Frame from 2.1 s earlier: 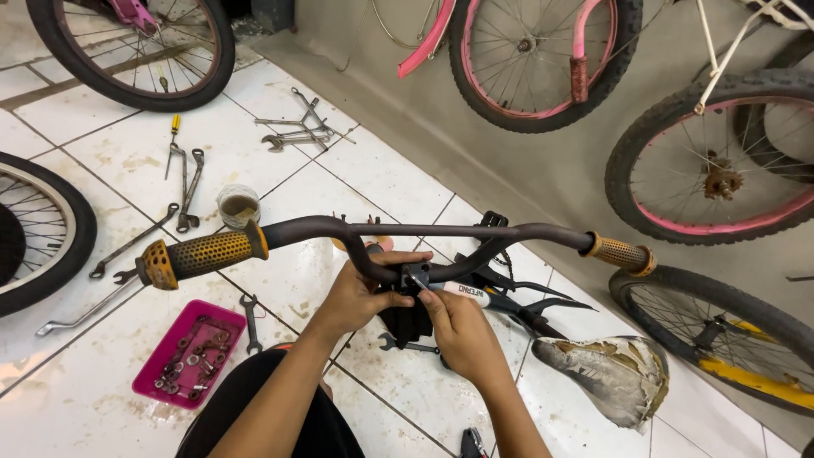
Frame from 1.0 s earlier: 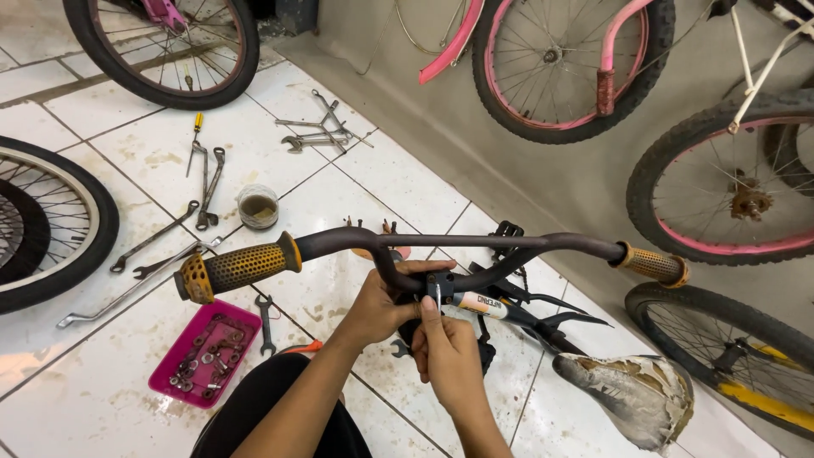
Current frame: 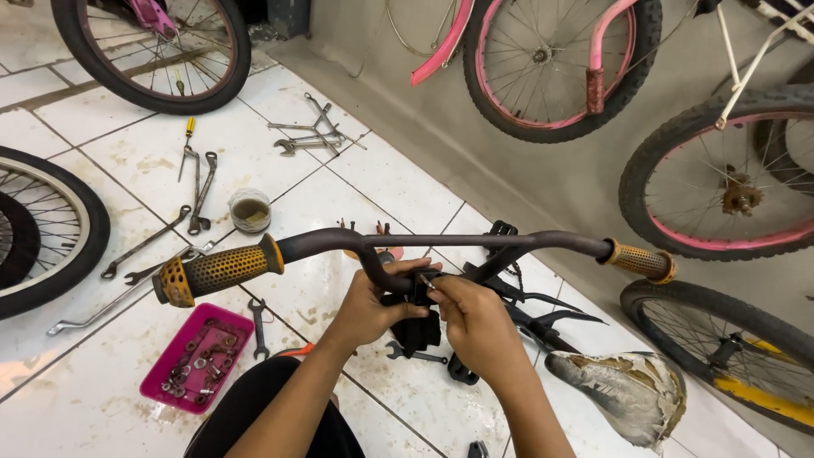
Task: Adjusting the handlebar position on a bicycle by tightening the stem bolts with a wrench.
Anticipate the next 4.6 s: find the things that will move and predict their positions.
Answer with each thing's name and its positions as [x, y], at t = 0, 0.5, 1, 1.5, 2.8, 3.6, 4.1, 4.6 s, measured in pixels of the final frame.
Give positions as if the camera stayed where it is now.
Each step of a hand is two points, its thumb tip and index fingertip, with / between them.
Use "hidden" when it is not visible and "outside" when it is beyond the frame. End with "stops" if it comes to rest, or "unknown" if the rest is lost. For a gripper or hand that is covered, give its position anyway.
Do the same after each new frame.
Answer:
silver hex key wrench: [430, 285] [430, 285] [429, 287] [425, 286] [427, 288] [450, 293] [432, 282] [430, 281]
right hand: [438, 294]/[432, 302] [440, 293]/[430, 296] [434, 294]/[424, 295] [430, 283]/[426, 304] [432, 292]/[444, 342] [458, 306]/[445, 312] [448, 293]/[433, 298] [455, 291]/[433, 286]

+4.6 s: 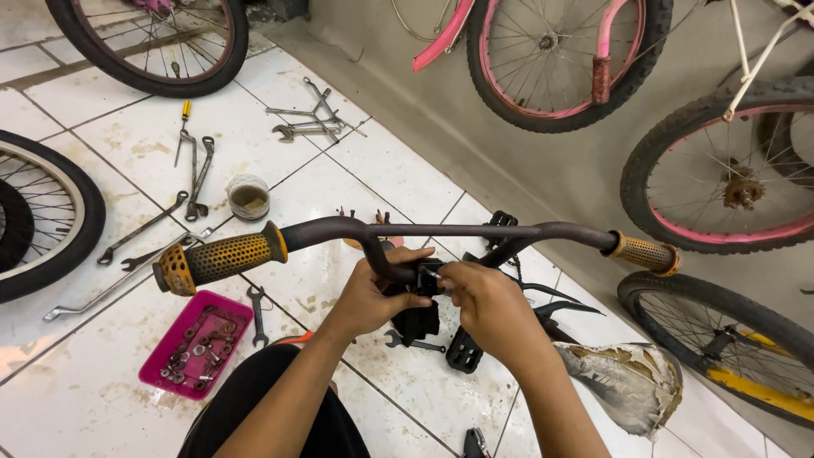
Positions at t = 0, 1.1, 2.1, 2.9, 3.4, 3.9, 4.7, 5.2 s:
silver hex key wrench: [434, 274] [436, 281] [431, 284] [434, 287] [452, 267] [437, 277] stops
right hand: [458, 284]/[436, 279] [442, 286]/[463, 317] [432, 299]/[423, 306] [436, 307]/[428, 305] [455, 273]/[448, 281] [444, 284]/[433, 275] [441, 281]/[429, 274] [442, 283]/[458, 291]

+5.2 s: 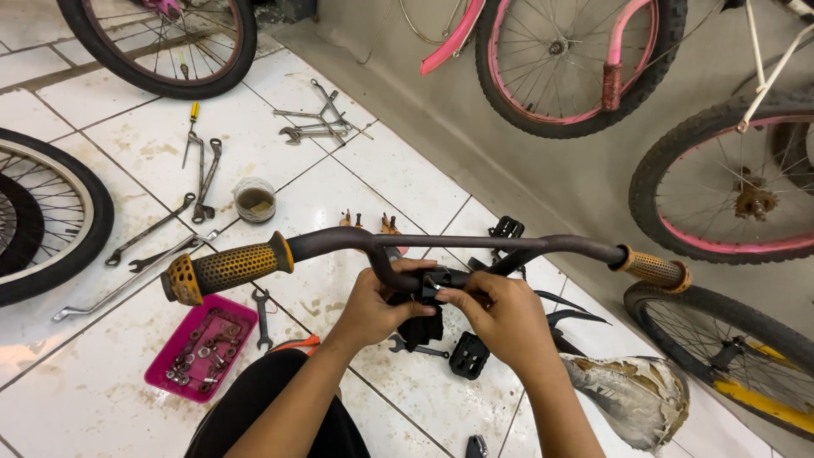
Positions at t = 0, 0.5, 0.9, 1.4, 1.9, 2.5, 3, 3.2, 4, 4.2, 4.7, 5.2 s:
silver hex key wrench: [439, 289] [445, 293] [446, 292] [444, 294] [436, 296] [437, 294] [466, 287] [455, 286] [441, 288] stops
right hand: [447, 293]/[462, 301] [458, 297]/[478, 309] [458, 299]/[481, 319] [455, 301]/[488, 334] [441, 310]/[455, 363] [436, 304]/[425, 306] [474, 305]/[461, 304] [477, 304]/[460, 298] [474, 302]/[446, 286] [476, 308]/[442, 287] [448, 297]/[486, 326] [452, 296]/[477, 326]

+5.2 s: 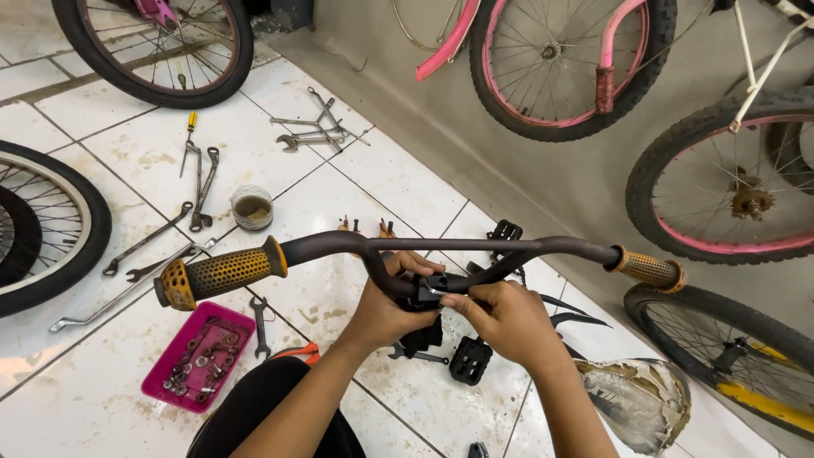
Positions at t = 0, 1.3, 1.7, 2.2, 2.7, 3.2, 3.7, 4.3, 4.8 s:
silver hex key wrench: [438, 294] [419, 294] [421, 291] [423, 296] [427, 302] [437, 292] [435, 285] [435, 274] [443, 284]
left hand: [445, 310]/[432, 278] [447, 298]/[425, 301] [444, 297]/[419, 302] [438, 302]/[418, 307] [436, 309]/[428, 308] [443, 299]/[436, 294] [446, 313]/[435, 260] [447, 320]/[438, 260] [441, 287]/[442, 273]
right hand: [448, 299]/[473, 329] [426, 300]/[476, 335] [426, 299]/[463, 347] [422, 302]/[442, 362] [420, 322]/[415, 344] [439, 300]/[432, 299] [448, 291]/[430, 280] [452, 291]/[430, 288] [440, 295]/[444, 285]

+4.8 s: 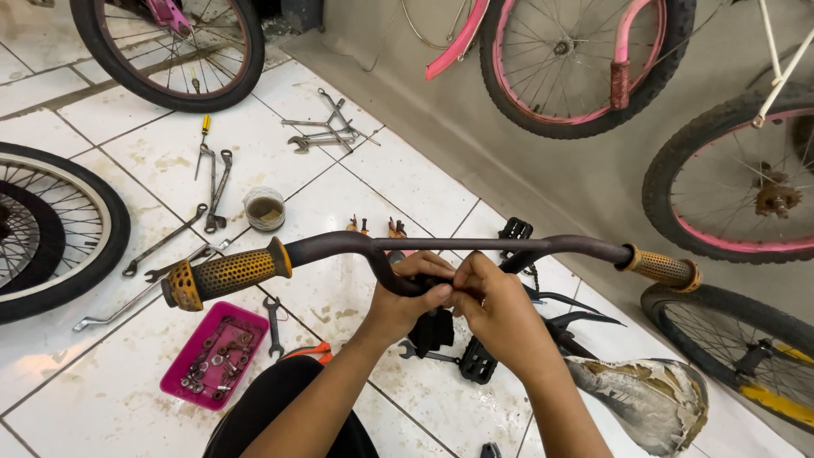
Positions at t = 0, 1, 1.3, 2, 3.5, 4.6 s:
silver hex key wrench: [454, 288] [454, 292] [446, 290] [431, 302] [429, 271] [431, 274]
left hand: [453, 291]/[454, 277] [415, 248]/[417, 259] [400, 229]/[400, 266] [396, 232]/[391, 277] [407, 253]/[435, 261] [413, 265]/[434, 261]
right hand: [451, 298]/[456, 288] [469, 292]/[491, 314] [458, 290]/[484, 308] [439, 316]/[442, 364] [452, 287]/[432, 281] [458, 287]/[440, 273]

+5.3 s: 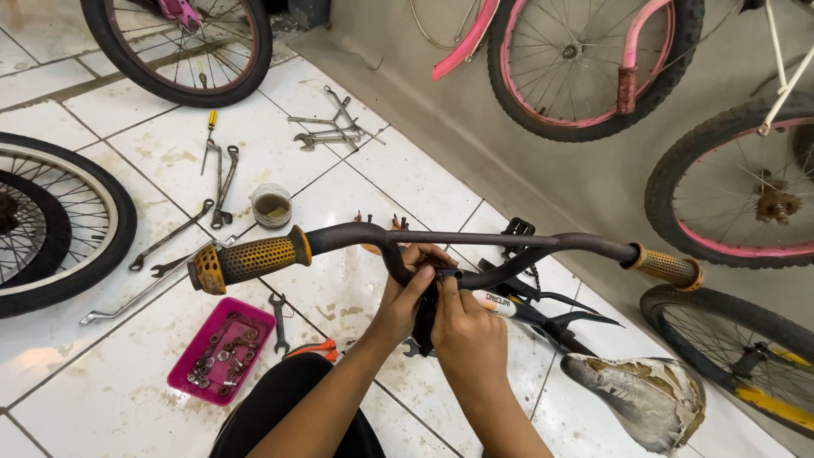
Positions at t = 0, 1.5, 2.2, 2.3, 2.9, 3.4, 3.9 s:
left hand: [431, 267]/[446, 260] [438, 252]/[466, 273] [435, 251]/[456, 269] [436, 254]/[458, 266] [432, 251]/[461, 269] [432, 262]/[450, 272] [431, 261]/[442, 272]
right hand: [446, 291]/[450, 277] [458, 317]/[471, 355] [455, 314]/[472, 349] [460, 311]/[474, 342] [455, 314]/[468, 347] [457, 317]/[475, 347] [441, 316]/[440, 356]

